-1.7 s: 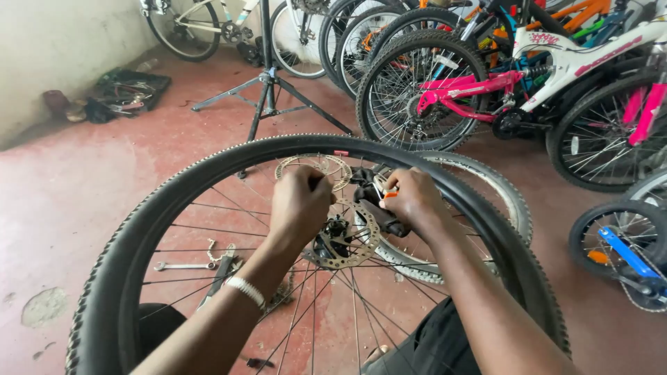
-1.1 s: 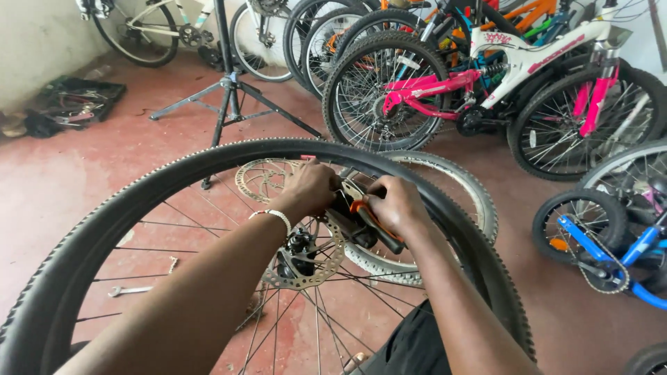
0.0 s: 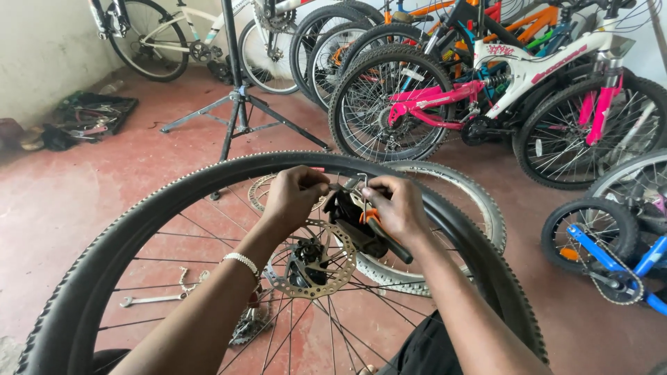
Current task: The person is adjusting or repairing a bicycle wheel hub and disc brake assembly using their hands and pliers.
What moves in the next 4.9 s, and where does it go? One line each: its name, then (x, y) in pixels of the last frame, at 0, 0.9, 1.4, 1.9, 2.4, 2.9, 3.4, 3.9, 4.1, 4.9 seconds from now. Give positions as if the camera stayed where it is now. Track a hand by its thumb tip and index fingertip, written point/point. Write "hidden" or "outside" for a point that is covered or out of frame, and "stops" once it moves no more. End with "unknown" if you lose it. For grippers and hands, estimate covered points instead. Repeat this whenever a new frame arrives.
small L-shaped metal hex key: (366, 195) (356, 207) (362, 195) (351, 197) (336, 182) (312, 202) (304, 211) (300, 215) (300, 219) (300, 221)
left hand: (327, 190)/(327, 182) (333, 192)/(334, 184) (327, 194)/(330, 187) (324, 195)/(326, 186) (302, 173)/(303, 163) (298, 184)/(296, 174) (311, 192)/(308, 176) (309, 201)/(307, 187) (311, 199)/(308, 184) (310, 204)/(301, 196)
right hand: (362, 193)/(364, 189) (354, 205)/(350, 202) (380, 200)/(381, 199) (372, 208)/(372, 220) (367, 187)/(364, 193) (324, 222)/(324, 228) (300, 216)/(301, 218) (298, 221)/(297, 226) (300, 218)/(293, 221) (300, 225)/(303, 217)

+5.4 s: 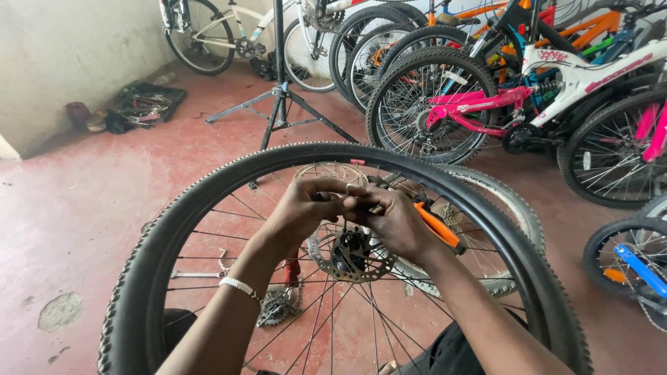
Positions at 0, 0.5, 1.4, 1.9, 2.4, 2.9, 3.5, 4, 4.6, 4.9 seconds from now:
left hand: (360, 204)/(363, 190) (354, 202)/(354, 191) (355, 211)/(350, 192) (363, 205)/(353, 197) (362, 208)/(356, 189) (363, 202)/(349, 190) (354, 200)/(350, 191) (359, 193)/(353, 184) (371, 199)/(366, 184) (370, 202)/(366, 186)
right hand: (341, 216)/(338, 208) (347, 218)/(347, 219) (342, 214)/(349, 217) (338, 213)/(344, 212) (338, 209)/(347, 214) (336, 208)/(349, 212) (337, 216)/(340, 210) (341, 207)/(347, 209) (350, 215)/(353, 210) (349, 217)/(353, 212)

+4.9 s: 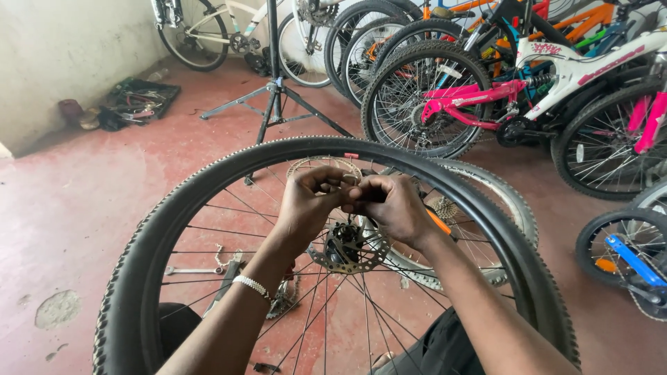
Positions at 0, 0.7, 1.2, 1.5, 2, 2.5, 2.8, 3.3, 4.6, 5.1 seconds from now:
left hand: (364, 194)/(359, 178) (362, 191)/(355, 184) (367, 193)/(358, 183) (373, 194)/(365, 185) (366, 193)/(362, 184) (364, 195)/(364, 189) (371, 199)/(368, 189) (357, 195)/(362, 190) (356, 195)/(364, 179) (364, 196)/(365, 189)
right hand: (342, 210)/(347, 205) (342, 215)/(347, 209) (342, 210)/(346, 205) (362, 204)/(359, 203) (358, 176)/(376, 185) (349, 168)/(359, 179) (353, 166)/(356, 174) (347, 169)/(365, 186) (358, 172)/(369, 186) (345, 176)/(357, 183)

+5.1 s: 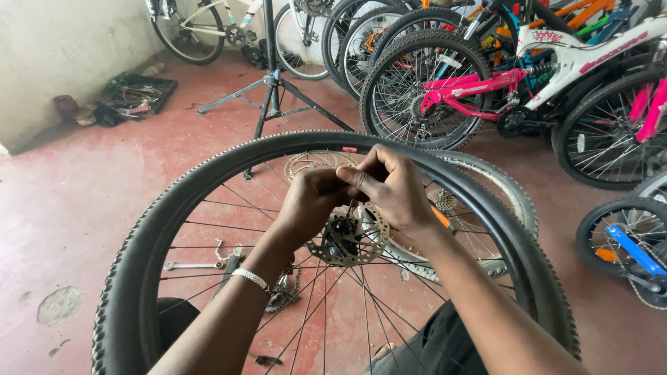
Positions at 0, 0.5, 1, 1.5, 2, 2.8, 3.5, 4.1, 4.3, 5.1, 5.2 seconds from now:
left hand: (361, 190)/(362, 182) (361, 192)/(360, 188) (353, 190)/(357, 185) (358, 196)/(365, 195) (356, 191)/(361, 187) (355, 194)/(360, 190) (347, 192)/(355, 189) (361, 199)/(357, 188) (361, 202)/(357, 192) (350, 191)/(352, 186) (350, 192)/(353, 186)
right hand: (341, 170)/(354, 177) (356, 168)/(355, 173) (344, 165)/(348, 169) (341, 163)/(346, 162) (345, 169)/(355, 175) (342, 169)/(334, 163) (347, 164)/(346, 169) (344, 163)/(344, 164) (357, 169)/(347, 176) (350, 166)/(351, 175) (348, 167)/(348, 175)

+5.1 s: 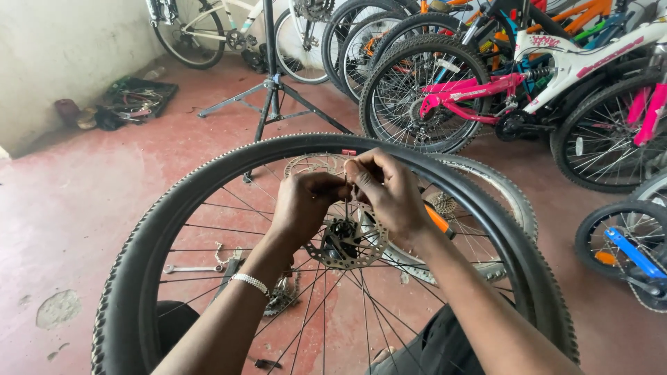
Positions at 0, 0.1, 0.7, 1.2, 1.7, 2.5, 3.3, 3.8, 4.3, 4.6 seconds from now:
small L-shaped metal hex key: (346, 200) (344, 202) (342, 203) (333, 203) (332, 204) (333, 200) (331, 205) (331, 200) (331, 205) (327, 207)
left hand: (346, 192)/(348, 187) (346, 193)/(349, 187) (348, 196)/(349, 187) (332, 192)/(337, 185) (332, 196)/(337, 189) (339, 194)/(341, 171) (324, 199)/(337, 191) (334, 194)/(338, 178) (336, 196)/(337, 187) (329, 197)/(335, 190)
right hand: (346, 167)/(347, 176) (344, 168)/(344, 175) (336, 166)/(344, 176) (332, 168)/(333, 176) (331, 168)/(335, 180) (337, 171)/(349, 181) (320, 167)/(321, 169) (332, 166)/(346, 182) (318, 170)/(333, 184) (316, 168)/(307, 166)

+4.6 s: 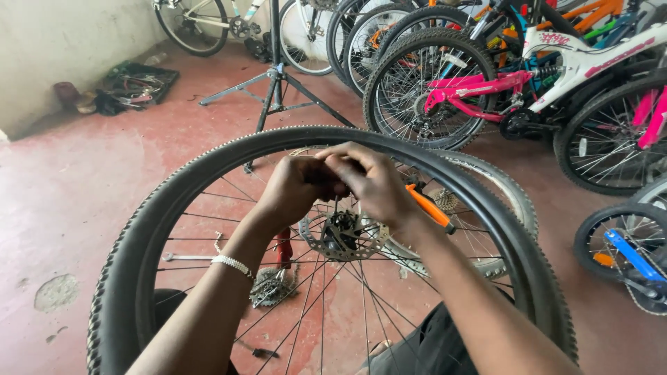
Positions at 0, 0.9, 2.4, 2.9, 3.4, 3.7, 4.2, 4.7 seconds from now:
small L-shaped metal hex key: (337, 198) (338, 198) (338, 195) (335, 194) (339, 192) (350, 198) (354, 202) (355, 203)
left hand: (338, 189)/(344, 182) (342, 187)/(348, 175) (345, 187)/(348, 178) (342, 186)/(347, 176) (347, 183)/(351, 173) (353, 197)/(358, 187) (359, 195)/(364, 183) (362, 200)/(364, 187)
right hand: (327, 158)/(319, 156) (332, 159)/(350, 172) (335, 148)/(342, 151) (337, 160)/(342, 166) (340, 151)/(341, 158) (348, 162)/(347, 170) (354, 162)/(352, 167) (354, 165)/(352, 169)

